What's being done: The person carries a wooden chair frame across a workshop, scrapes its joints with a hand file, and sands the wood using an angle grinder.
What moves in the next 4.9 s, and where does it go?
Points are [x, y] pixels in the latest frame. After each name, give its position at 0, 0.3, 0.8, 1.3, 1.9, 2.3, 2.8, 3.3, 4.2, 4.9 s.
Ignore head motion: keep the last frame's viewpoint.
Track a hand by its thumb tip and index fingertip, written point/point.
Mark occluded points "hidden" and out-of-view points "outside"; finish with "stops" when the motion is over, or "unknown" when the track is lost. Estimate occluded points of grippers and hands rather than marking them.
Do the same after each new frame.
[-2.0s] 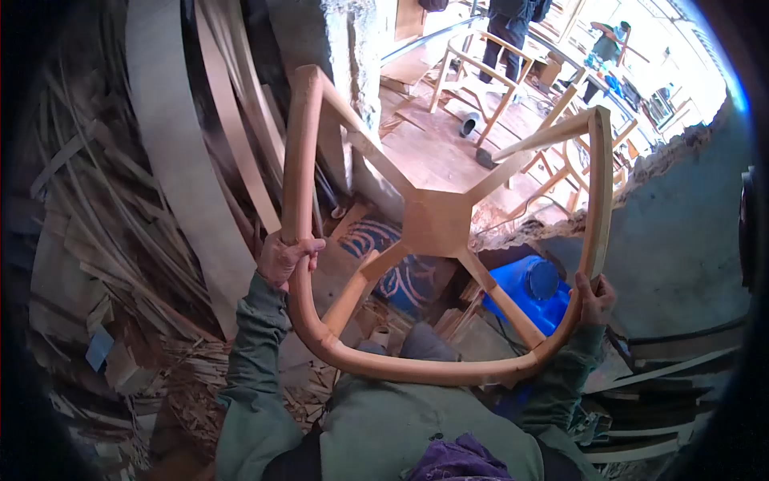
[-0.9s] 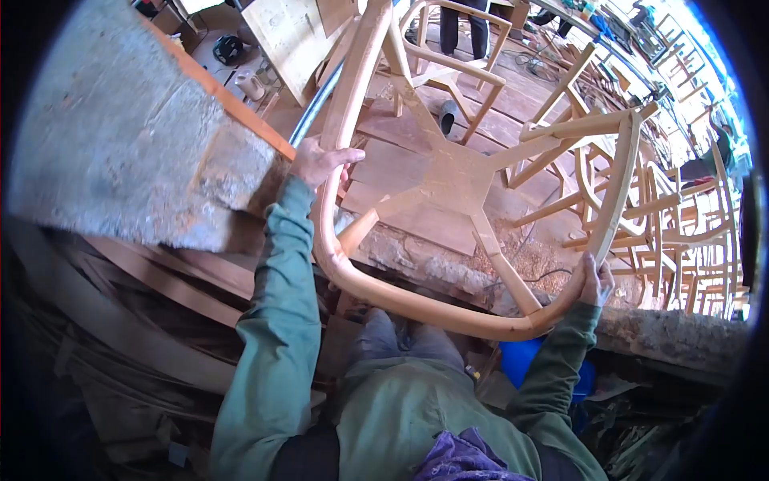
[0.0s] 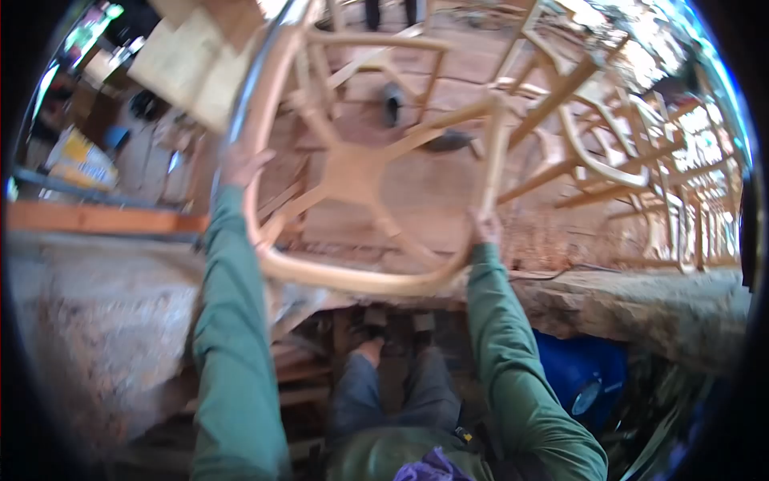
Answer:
wooden chair frame with curved armrest and X-shaped base: [354, 174] [344, 165] [341, 147] [341, 148] [333, 151] stops
left hand: [271, 152]/[257, 150] [262, 171]/[233, 139] [375, 199]/[353, 167] [374, 190]/[347, 175] [374, 190]/[356, 159] [386, 240]/[370, 205] [493, 308]/[503, 323] [411, 323]/[397, 316] [367, 322]/[360, 323] [375, 327]/[365, 325]
right hand: [470, 212]/[476, 214] [439, 215]/[459, 202] [394, 187]/[401, 183] [478, 388]/[476, 391] [471, 373]/[468, 371] [475, 380]/[473, 380] [507, 333]/[509, 302] [493, 387]/[497, 382] [475, 403]/[476, 397] [470, 403]/[472, 395]

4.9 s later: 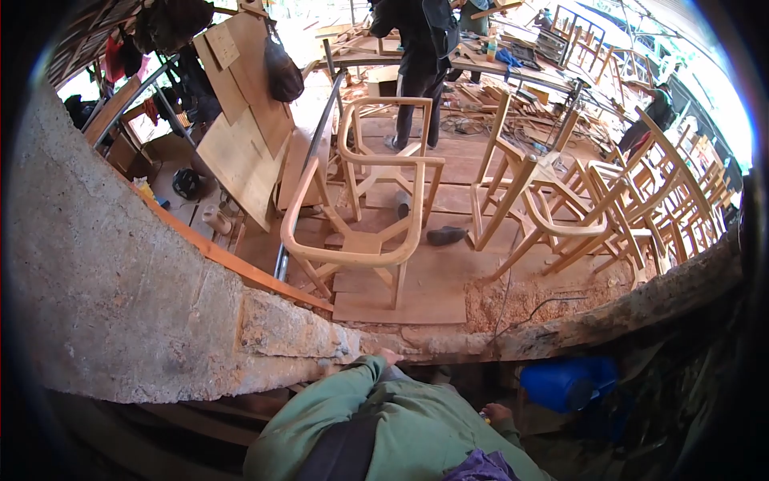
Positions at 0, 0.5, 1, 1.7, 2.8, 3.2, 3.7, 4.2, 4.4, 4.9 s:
right hand: [483, 410]/[484, 405] [485, 414]/[488, 406] [486, 412]/[488, 405] [693, 318]/[711, 327] [687, 268]/[719, 277] stops

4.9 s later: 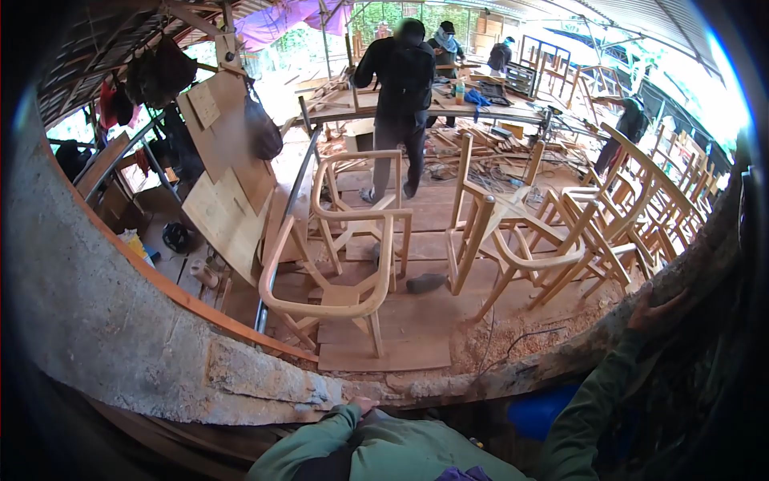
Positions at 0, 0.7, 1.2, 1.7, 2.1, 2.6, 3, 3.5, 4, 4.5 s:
left hand: [379, 402]/[375, 404] [383, 400]/[380, 402] [382, 400]/[378, 400] [383, 401]/[380, 402] [384, 402]/[381, 402] [384, 402]/[382, 403] [381, 406]/[377, 407] [393, 398]/[388, 401] [402, 405]/[399, 407] [397, 408]/[393, 410]

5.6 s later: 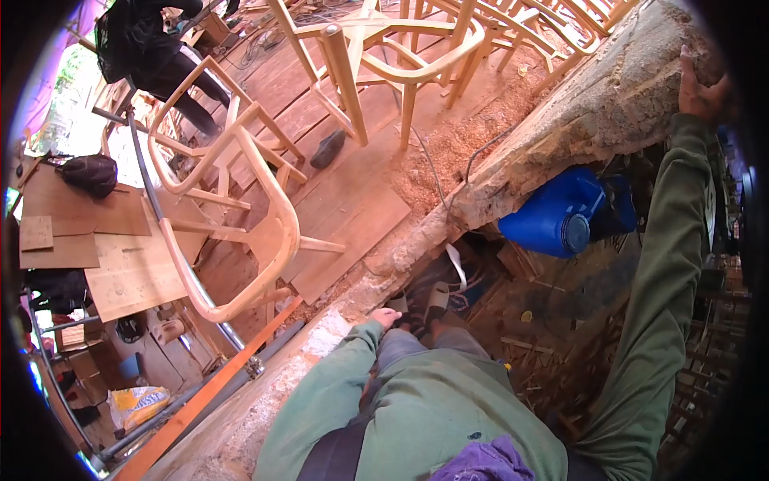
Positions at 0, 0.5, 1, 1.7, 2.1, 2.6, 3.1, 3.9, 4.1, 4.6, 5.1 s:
left hand: [401, 314]/[397, 318] [401, 312]/[399, 313] [443, 270]/[446, 274] [458, 272]/[452, 275] [433, 283]/[431, 288] [497, 269]/[496, 277] [558, 284]/[548, 285] [629, 270]/[625, 267] [665, 273]/[661, 272] [656, 258]/[654, 259] [673, 241]/[669, 241]

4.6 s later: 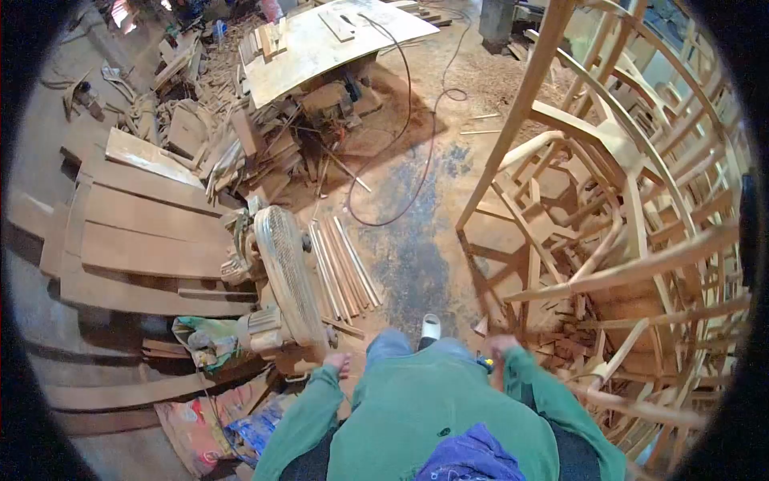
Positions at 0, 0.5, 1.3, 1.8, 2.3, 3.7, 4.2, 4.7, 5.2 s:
left hand: [350, 356]/[352, 361] [345, 252]/[347, 258] [374, 147]/[374, 155] [423, 39]/[422, 43] [449, 20]/[445, 22] outside [427, 1]/[427, 3] outside outside
right hand: [489, 346]/[490, 345] [444, 191]/[442, 194] [474, 110]/[474, 114] [504, 112]/[503, 114] [509, 62]/[509, 64] [478, 13]/[478, 15] outside outside outside

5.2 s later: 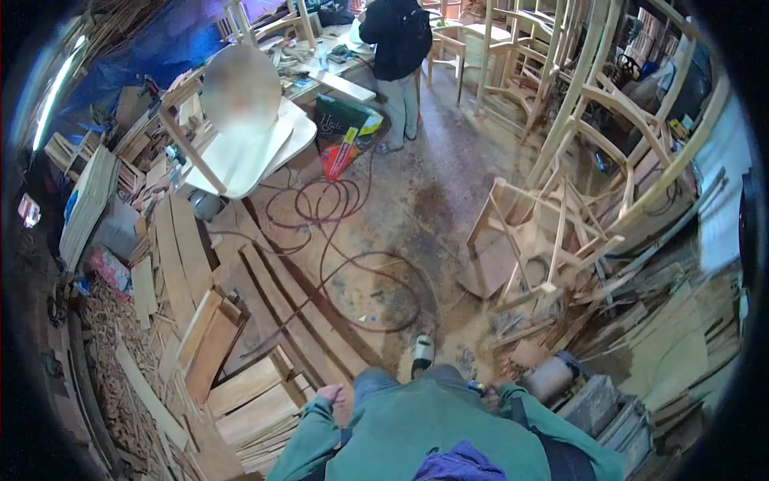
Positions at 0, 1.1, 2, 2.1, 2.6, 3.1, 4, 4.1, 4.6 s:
left hand: [342, 386]/[345, 393] [396, 147]/[396, 152] [420, 113]/[419, 117] [423, 99]/[422, 103] [445, 58]/[441, 63] [439, 35]/[436, 39] [409, 25]/[407, 28] [402, 21]/[400, 24] [387, 18]/[385, 21]
right hand: [487, 381]/[490, 383] [492, 178]/[492, 184] [487, 104]/[486, 107] [491, 105]/[490, 107] [488, 79]/[488, 80] [443, 31]/[442, 31] [415, 39]/[415, 42] [408, 34]/[409, 36] [406, 30]/[407, 30]

